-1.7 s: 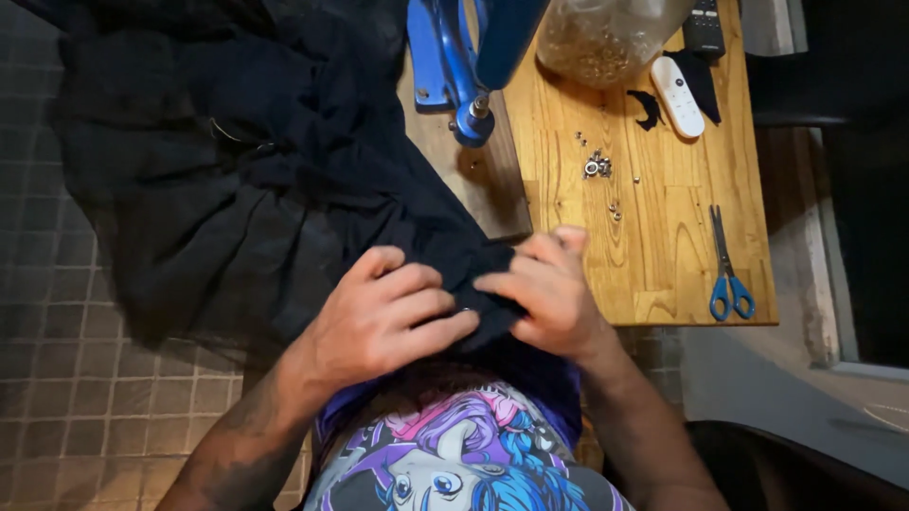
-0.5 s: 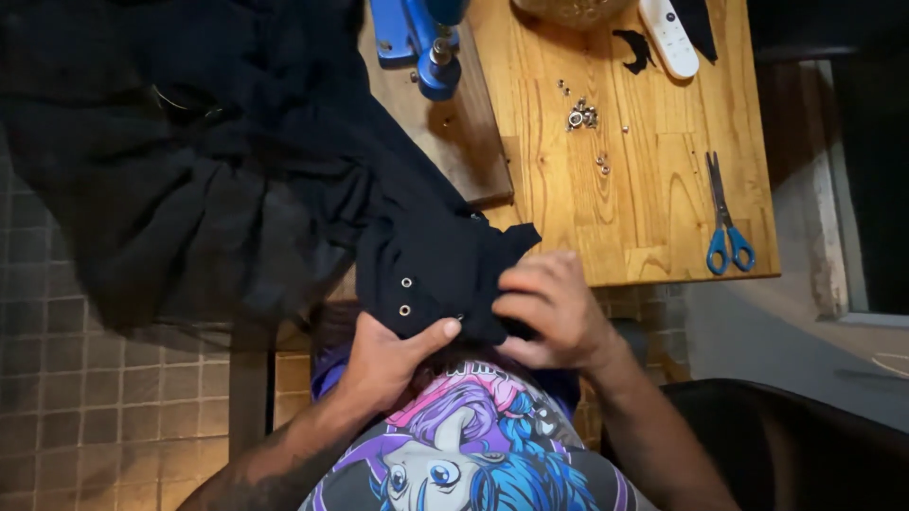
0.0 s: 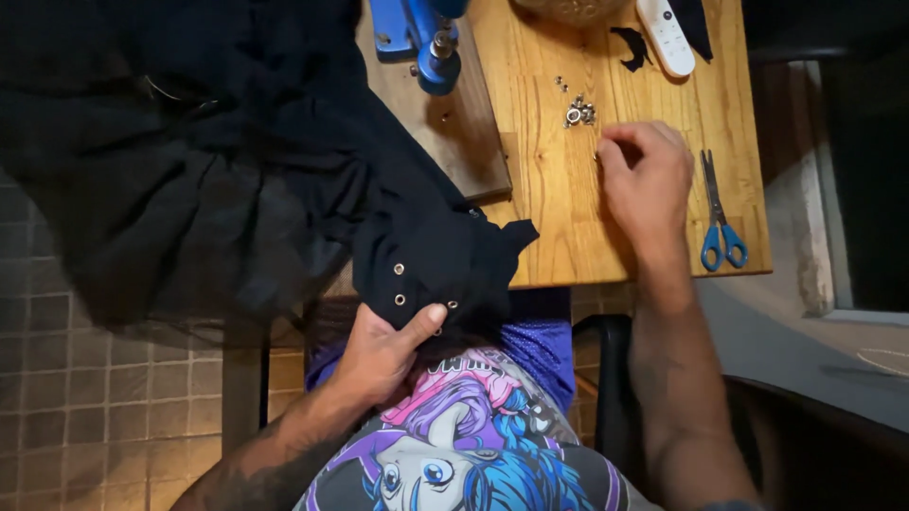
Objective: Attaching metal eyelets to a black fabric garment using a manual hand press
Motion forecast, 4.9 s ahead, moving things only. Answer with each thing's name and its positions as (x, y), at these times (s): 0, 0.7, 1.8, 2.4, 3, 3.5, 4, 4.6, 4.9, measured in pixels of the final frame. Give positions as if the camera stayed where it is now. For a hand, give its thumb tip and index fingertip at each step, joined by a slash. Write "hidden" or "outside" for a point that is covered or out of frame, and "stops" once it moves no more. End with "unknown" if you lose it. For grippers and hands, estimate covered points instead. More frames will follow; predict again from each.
black dress with tulle skirt: (220, 149) (219, 159) (232, 171) (229, 163) (217, 163) (215, 164) (213, 166) (205, 170) (216, 166)
left hand: (444, 306)/(437, 267) (436, 302)/(425, 255) (385, 307)/(406, 317) (392, 319)/(383, 341) (382, 289)/(430, 270) (439, 277)/(427, 237) (445, 283)/(426, 234) (459, 303)/(440, 252) (453, 318)/(444, 277)
right hand: (601, 143)/(603, 133) (576, 131)/(576, 129) (470, 326)/(463, 329) (464, 326)/(458, 328) (455, 339)/(449, 340) (475, 325)/(469, 331) (474, 311)/(472, 299) (472, 281)/(491, 241) (470, 279)/(502, 235)

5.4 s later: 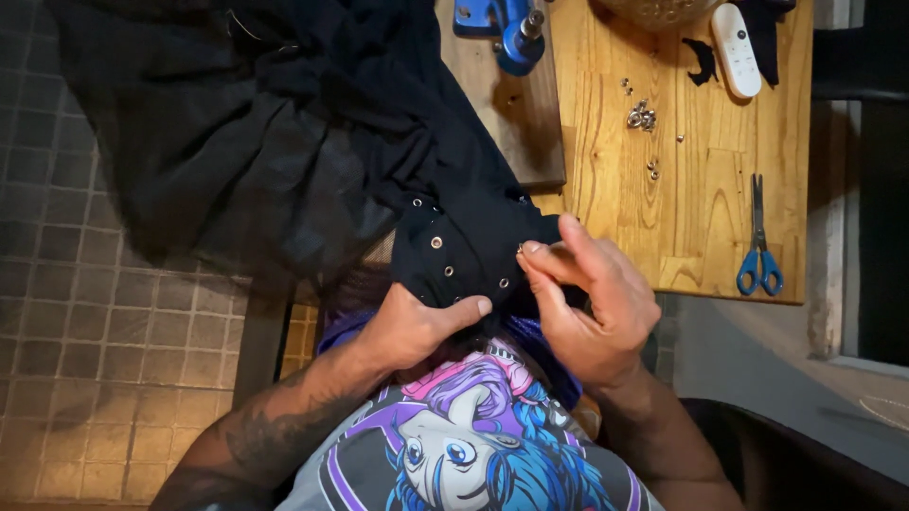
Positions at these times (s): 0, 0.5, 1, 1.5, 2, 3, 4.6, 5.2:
black dress with tulle skirt: (284, 111) (287, 108) (285, 105) (284, 104) (288, 103) (286, 103) (285, 76) (279, 84)
small metal eyelet: (521, 248) (518, 251) (508, 262) (499, 273) (500, 268) (496, 270) hidden hidden
left hand: (489, 293)/(486, 264) (498, 282)/(491, 254) (495, 261)/(482, 217) (497, 278)/(477, 227) (494, 272)/(463, 211) (489, 267)/(464, 226) (482, 216)/(451, 171) (483, 206)/(474, 196)
right hand: (522, 249)/(561, 220) (522, 247)/(525, 258) (506, 279)/(505, 269) (508, 308)/(506, 290) (508, 269)/(520, 258) (501, 272)/(506, 265) (436, 410)/(426, 386) (486, 275)/(522, 254)

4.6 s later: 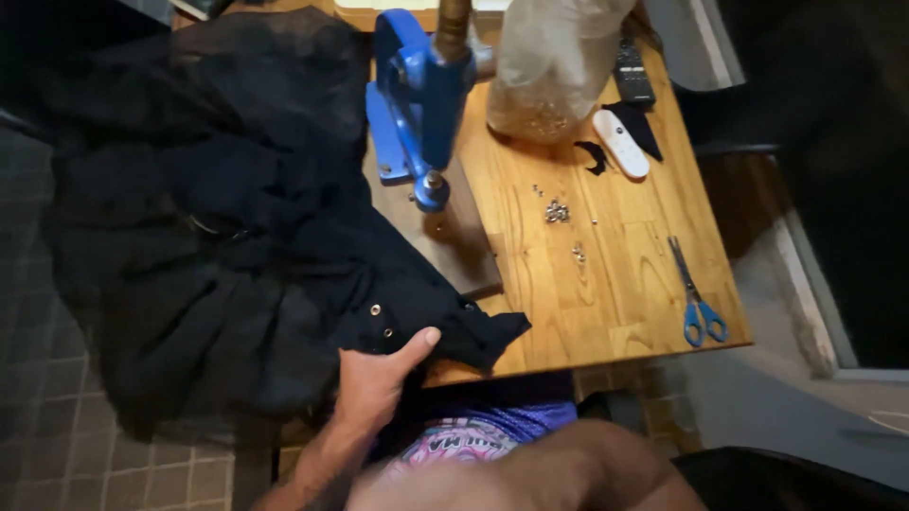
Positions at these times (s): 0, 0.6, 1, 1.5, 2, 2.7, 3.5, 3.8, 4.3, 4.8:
black dress with tulle skirt: (241, 255) (235, 267) (239, 275) (234, 274) (235, 278) (232, 280) (224, 278) (228, 270) stops
left hand: (433, 331)/(401, 294) (429, 326)/(422, 316) (447, 326)/(429, 305) (457, 339)/(435, 323) (400, 321)/(428, 319) (386, 380)/(421, 368) (425, 334)/(427, 257) (452, 345)/(467, 271) (443, 288)/(446, 271) (429, 247)/(438, 221)
right hand: outside (443, 389)/(466, 366) (447, 346)/(441, 334) (471, 363)/(449, 347) (485, 353)/(461, 337) (481, 342)/(463, 333) (450, 338)/(433, 337) (440, 335)/(442, 332) (448, 320)/(453, 313) (459, 306)/(461, 299)

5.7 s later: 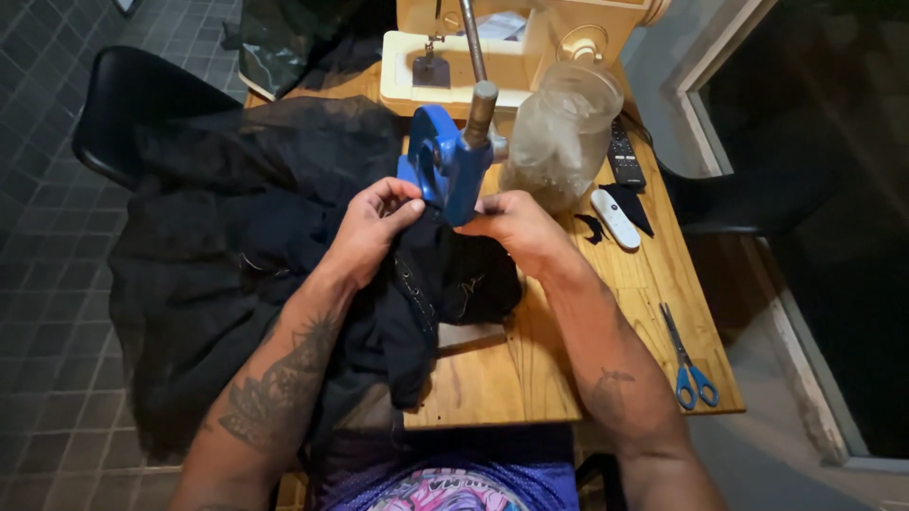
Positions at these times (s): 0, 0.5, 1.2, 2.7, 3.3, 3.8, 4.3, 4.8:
metal lever of the blue hand press: (472, 31) (472, 31) (472, 31) (472, 31) (472, 39) (477, 35) (482, 32) (479, 52)
left hand: (424, 206)/(420, 194) (426, 213)/(423, 202) (434, 222)/(435, 208) (464, 242)/(459, 213) (459, 246)/(460, 219) (460, 242)/(459, 215) (467, 242)/(462, 219) (466, 242)/(457, 224)
right hand: (447, 229)/(459, 221) (444, 235)/(453, 223) (449, 234)/(445, 216) (470, 217)/(468, 200) outside/(442, 7) unknown

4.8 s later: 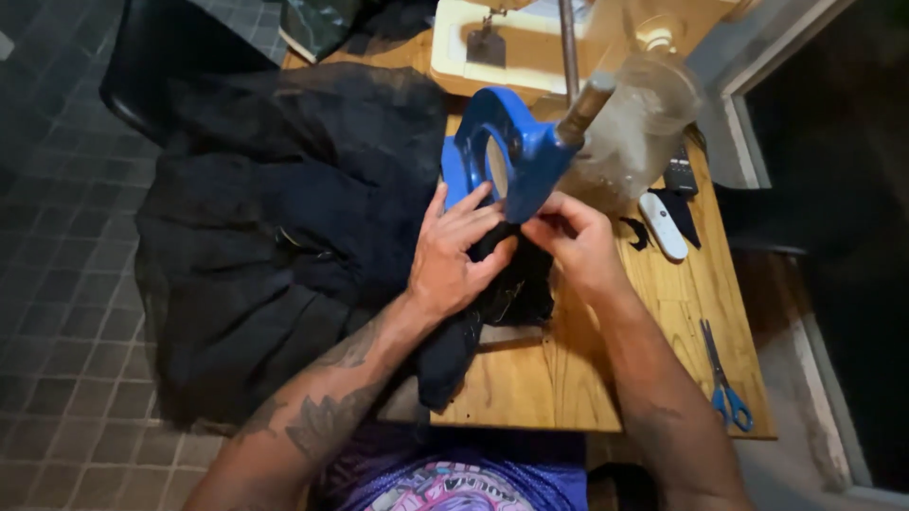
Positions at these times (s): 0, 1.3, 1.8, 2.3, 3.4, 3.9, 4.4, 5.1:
metal lever of the blue hand press: (568, 31) (568, 31) (616, 41) (711, 61) (753, 221) (740, 219) (595, 9) (568, 3)
left hand: (518, 241)/(511, 221) (514, 241)/(511, 226) (512, 243)/(509, 226) (511, 239)/(514, 215) (509, 241)/(507, 230) (509, 242)/(508, 230) (510, 241)/(512, 225) (517, 245)/(495, 194)
right hand: (514, 221)/(522, 214) (589, 98)/(565, 100) unknown

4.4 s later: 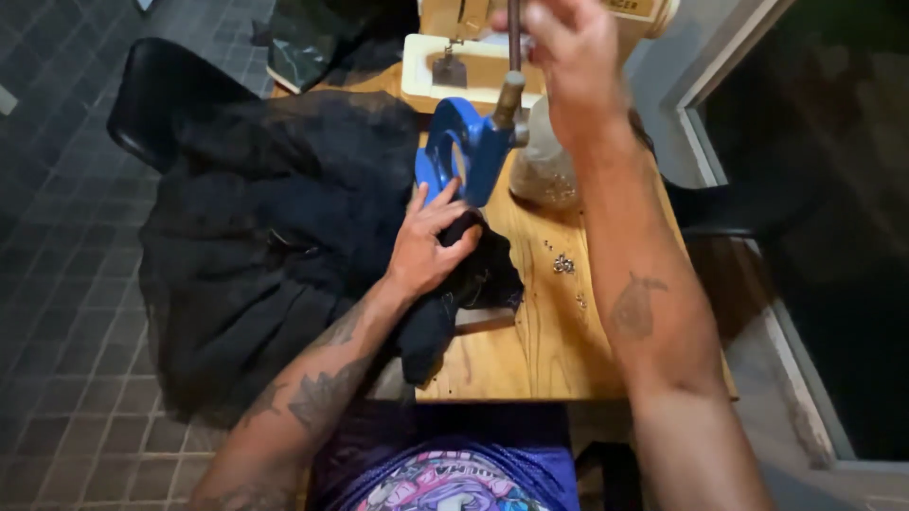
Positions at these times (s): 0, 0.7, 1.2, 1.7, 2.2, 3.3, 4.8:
left hand: (476, 231)/(476, 217) (482, 235)/(460, 193) (467, 284)/(462, 271) (457, 354)/(462, 353) (447, 368)/(455, 365) (465, 346)/(470, 346) (470, 346)/(468, 353)
right hand: (524, 7)/outside (480, 218)/(487, 216) (474, 290)/(479, 258) (498, 334)/(498, 331) (482, 370)/(477, 359) (490, 330)/(489, 336) (483, 334)/(484, 340)

